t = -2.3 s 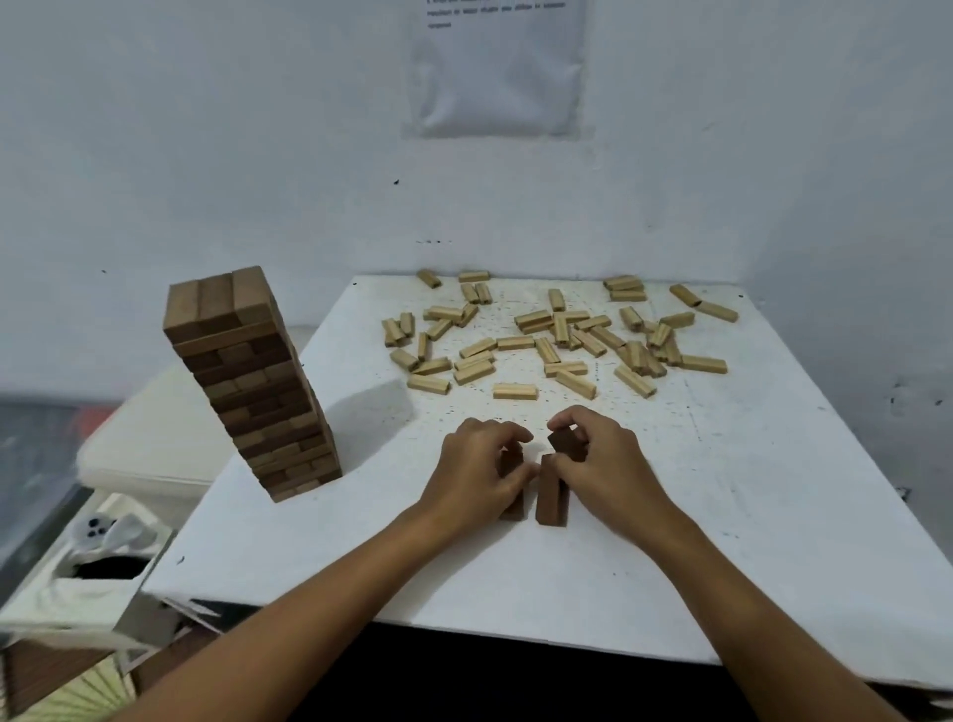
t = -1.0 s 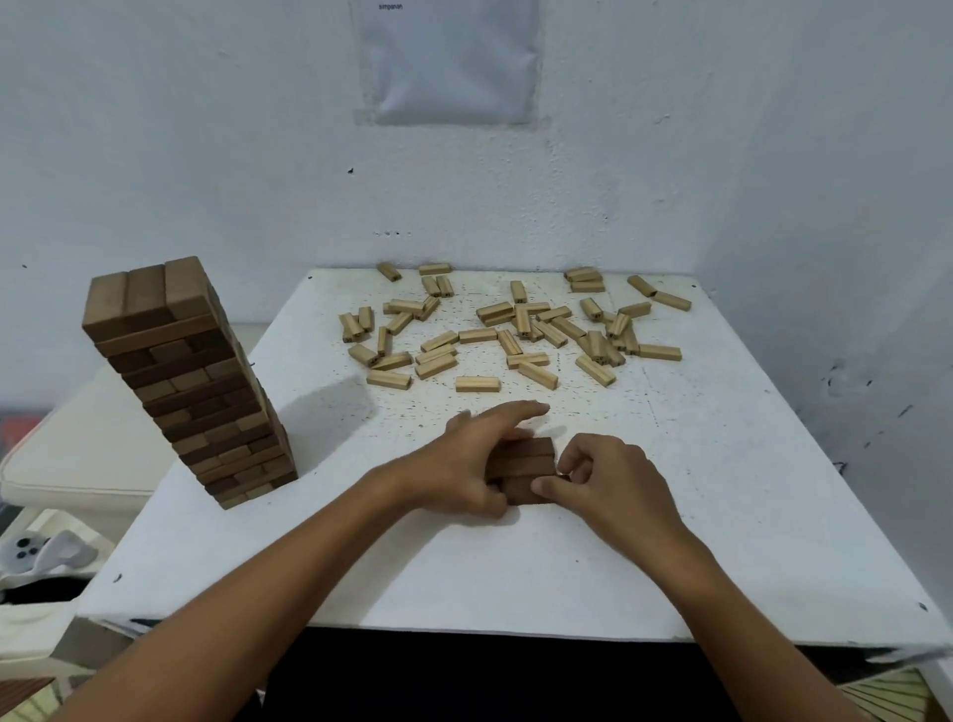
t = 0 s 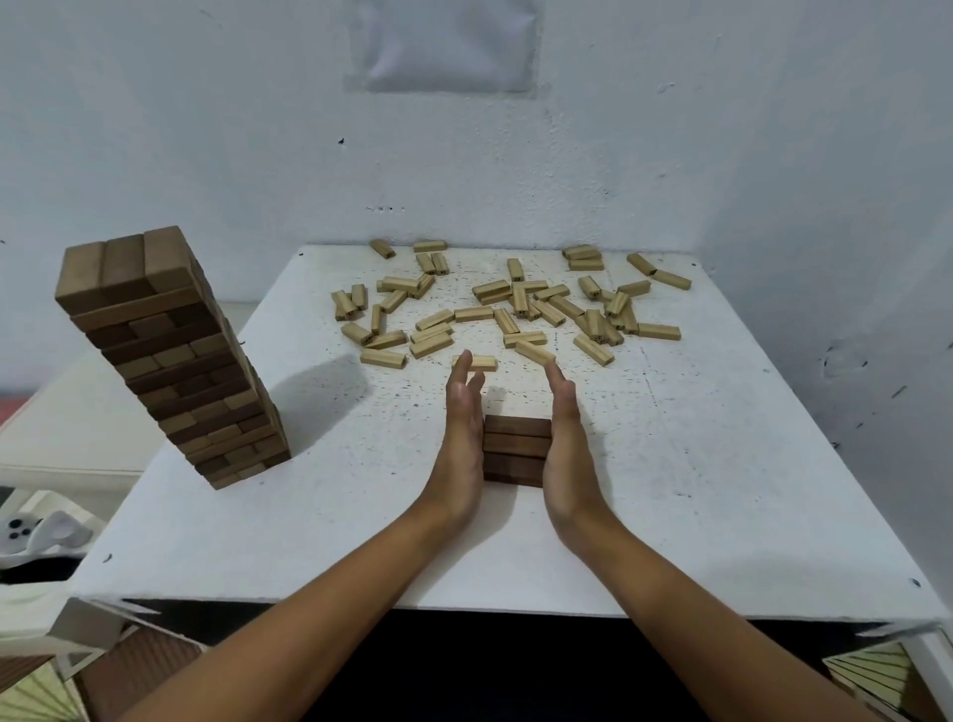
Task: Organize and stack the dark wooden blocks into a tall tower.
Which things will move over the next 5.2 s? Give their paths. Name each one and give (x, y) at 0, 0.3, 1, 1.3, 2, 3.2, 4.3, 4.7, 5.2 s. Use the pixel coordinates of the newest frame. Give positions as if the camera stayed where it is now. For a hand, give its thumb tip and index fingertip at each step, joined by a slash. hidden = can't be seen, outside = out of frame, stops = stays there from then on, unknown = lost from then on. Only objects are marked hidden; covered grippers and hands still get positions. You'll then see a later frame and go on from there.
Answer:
row of three dark wooden blocks: (515, 448) (521, 450) (518, 449) (519, 450) (451, 290) (125, 231) (133, 246) stops
left hand: (462, 378)/(477, 342) (513, 429)/(509, 376) (502, 482)/(498, 405) (501, 483)/(501, 413) (433, 326)/(422, 244) (86, 263)/(60, 187) (77, 274)/(69, 208) (89, 275)/(72, 208) (5, 155)/(57, 148)
right hand: (565, 374)/(543, 351) (535, 397)/(530, 375) (533, 487)/(534, 404) (535, 488)/(533, 412) (482, 327)/(468, 258) (148, 243)/(124, 192) (151, 261)/(126, 196) (148, 263)/(127, 193) (134, 188)/(127, 151)

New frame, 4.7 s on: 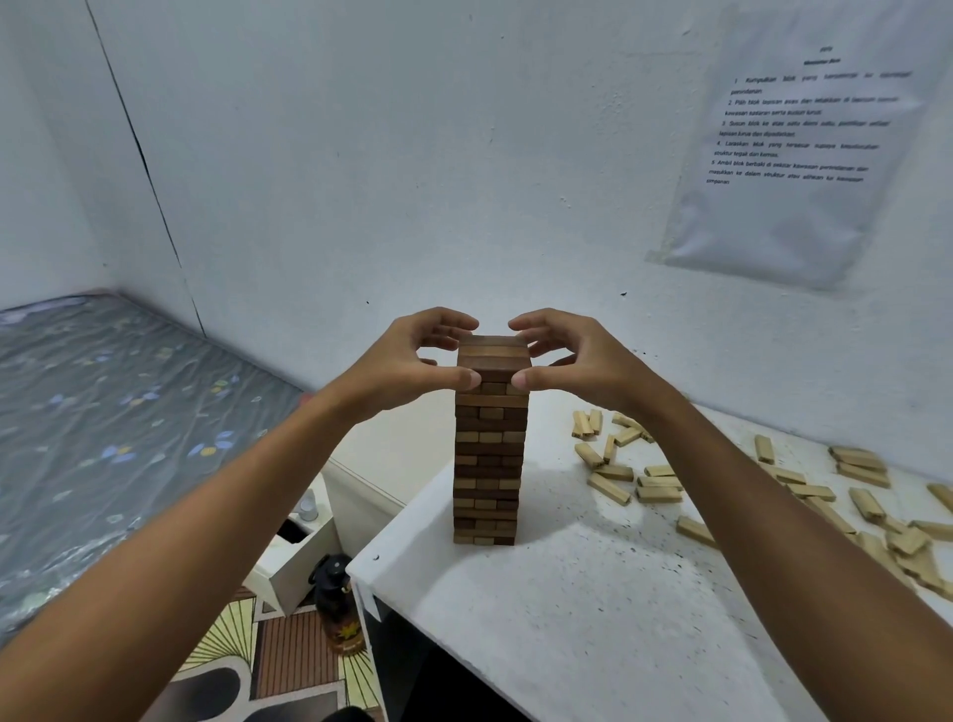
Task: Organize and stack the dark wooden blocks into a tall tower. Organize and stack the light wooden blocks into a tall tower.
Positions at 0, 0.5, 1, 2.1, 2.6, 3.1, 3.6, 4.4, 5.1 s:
pile of light wooden blocks: (782, 482) (782, 482) (782, 482) (768, 488) (757, 477) (740, 485) (737, 492) (768, 480) (767, 480)
left hand: (479, 374)/(478, 327) (492, 308)/(495, 297) (701, 273)/(687, 242) (716, 500)/(651, 452) (712, 448)/(686, 426) (693, 423)/(672, 418) (711, 424)/(682, 413) (772, 513)/(754, 473) (794, 594)/(761, 578)
right hand: (512, 376)/(508, 323) (534, 333)/(525, 302) (705, 299)/(705, 269) (848, 555)/(907, 535) (814, 480)/(811, 476) (832, 468)/(847, 469) (790, 449)/(792, 444) (787, 507)/(795, 476) (851, 590)/(862, 598)

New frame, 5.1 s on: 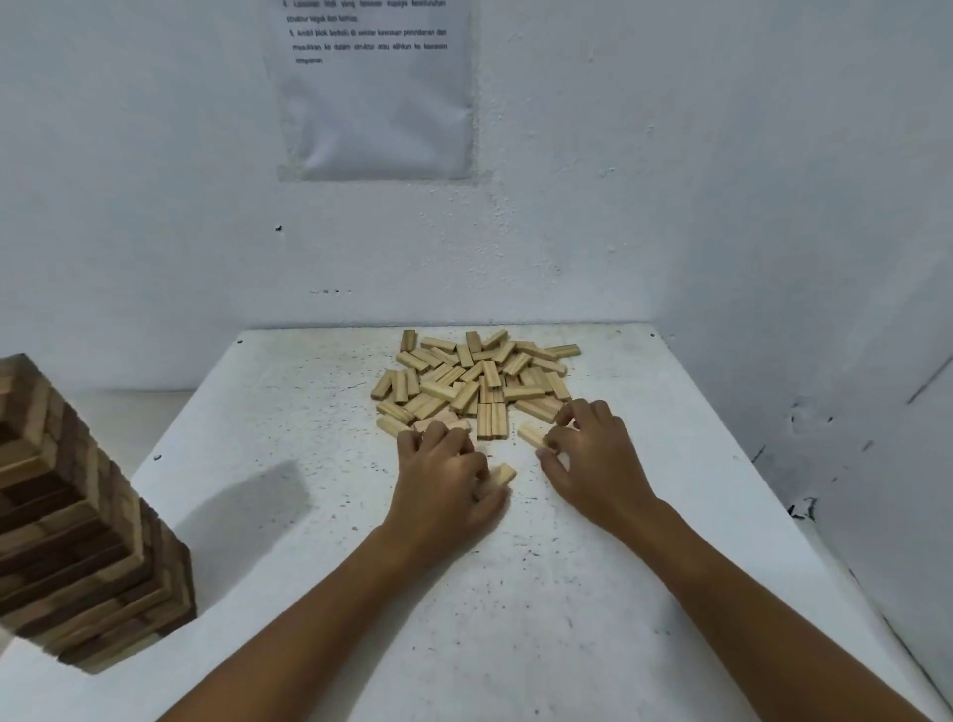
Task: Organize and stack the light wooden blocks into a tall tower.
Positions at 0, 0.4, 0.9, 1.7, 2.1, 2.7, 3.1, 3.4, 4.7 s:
row of three light wooden blocks: (514, 459) (504, 488) (500, 507) (474, 538) (459, 585) (458, 579) (462, 623) (464, 635) (463, 638)
left hand: (504, 486)/(478, 484) (493, 513)/(487, 499) (528, 537)/(513, 473) (493, 588)/(478, 510) (449, 660)/(440, 540) (456, 629)/(456, 535) (460, 691)/(464, 572) (458, 692)/(442, 592) (438, 483)/(432, 496)
right hand: (544, 455)/(553, 456) (523, 485)/(523, 489) (526, 390)/(510, 381) (513, 510)/(503, 463) (496, 602)/(477, 538) (461, 616)/(454, 535) (464, 674)/(446, 582) (465, 688)/(457, 610) (491, 434)/(473, 414)

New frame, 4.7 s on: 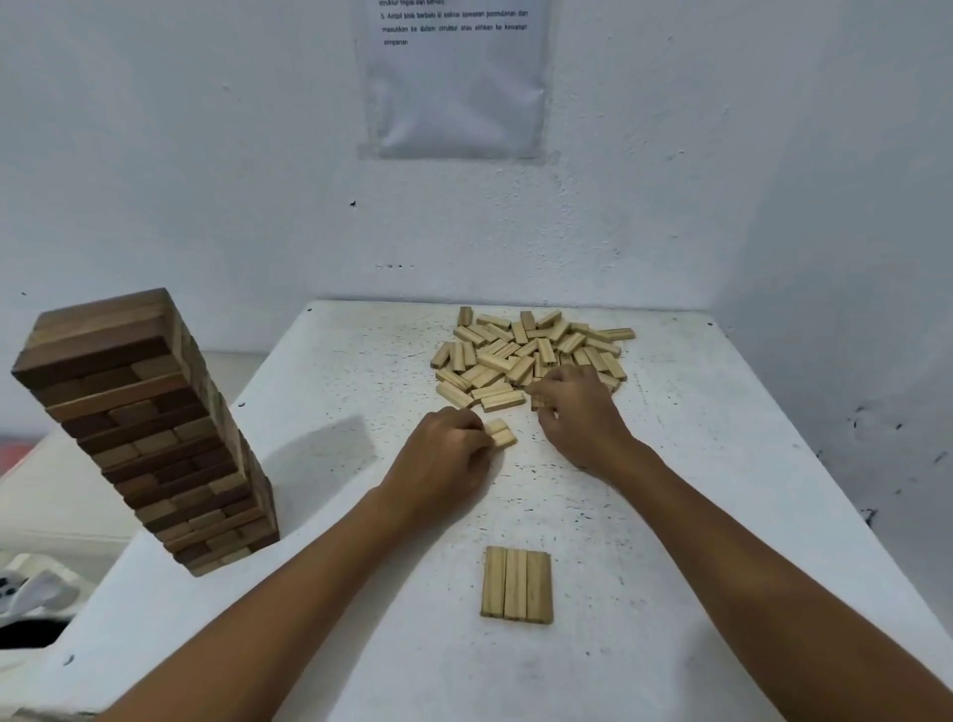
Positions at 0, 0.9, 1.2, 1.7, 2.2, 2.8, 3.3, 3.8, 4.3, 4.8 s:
row of three light wooden blocks: (503, 430) (479, 493) (500, 489) (508, 486) (518, 482) (527, 482) (524, 484) (525, 480) (525, 481) (521, 506)
left hand: (495, 444)/(488, 456) (457, 521)/(474, 456) (494, 514)/(500, 449) (510, 512)/(509, 445) (535, 517)/(518, 482) (521, 441)/(523, 391) (484, 411)/(493, 381) (517, 439)/(513, 400) (512, 508)/(511, 447) (500, 536)/(509, 455)
right hand: (545, 405)/(527, 386) (541, 505)/(515, 458) (521, 516)/(514, 481) (529, 506)/(516, 475) (524, 500)/(524, 484) (576, 429)/(558, 412) (563, 418)/(553, 386) (537, 446)/(539, 398) (536, 507)/(533, 442) (538, 537)/(526, 460)

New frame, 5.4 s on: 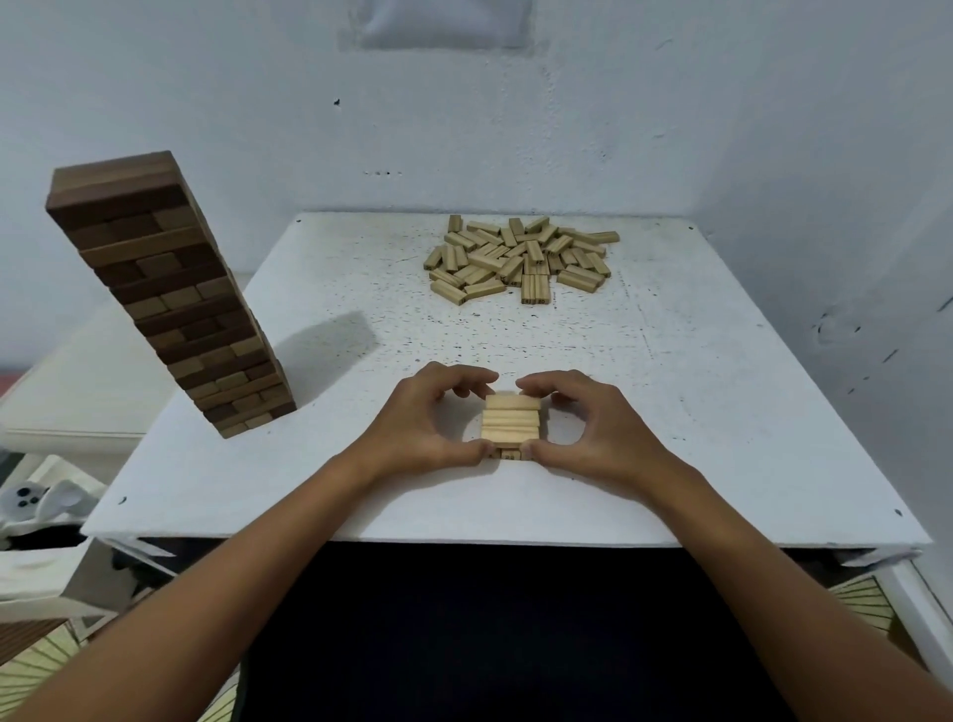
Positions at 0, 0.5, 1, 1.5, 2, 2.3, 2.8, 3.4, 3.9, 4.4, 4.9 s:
left hand: (492, 446)/(501, 377) (492, 453)/(499, 386) (492, 454)/(494, 397) (492, 456)/(494, 400) (438, 327)/(462, 307) (455, 351)/(470, 321) (473, 351)/(488, 325) (505, 463)/(501, 392) (508, 463)/(503, 405) stops
right hand: (523, 448)/(514, 383) (525, 440)/(518, 380) (531, 459)/(541, 378) (522, 471)/(535, 381) (608, 333)/(560, 323) (579, 348)/(554, 320) (547, 354)/(538, 322) (513, 473)/(513, 387) (510, 466)/(509, 395) (509, 467)/(509, 409) (510, 465)/(509, 406)

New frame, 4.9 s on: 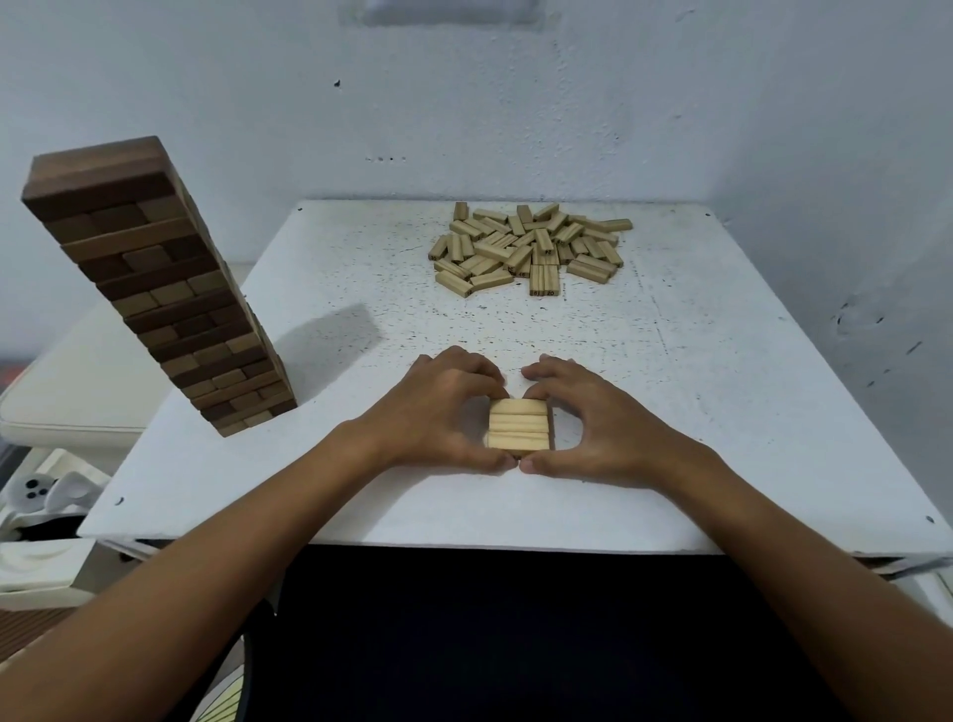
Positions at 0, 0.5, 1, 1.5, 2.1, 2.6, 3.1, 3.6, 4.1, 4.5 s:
row of three light wooden blocks: hidden hidden hidden (556, 267) (552, 326) (553, 324) (552, 326) (552, 323) (552, 321) (546, 308)
left hand: (516, 461)/(510, 405) (516, 464)/(510, 405) (522, 356)/(514, 328) (553, 300)/(553, 286) (541, 344)/(551, 293) (556, 341)/(557, 303) (555, 348)/(553, 309) (552, 350)/(547, 286) (550, 348)/(544, 281) (548, 338)/(536, 264)
right hand: (518, 466)/(517, 403) (517, 468)/(515, 401) (540, 346)/(533, 325) (580, 292)/(581, 269) (579, 344)/(573, 309) (555, 338)/(559, 304) (563, 340)/(556, 303) (559, 346)/(562, 290) (555, 345)/(556, 295) (556, 335)/(555, 284)

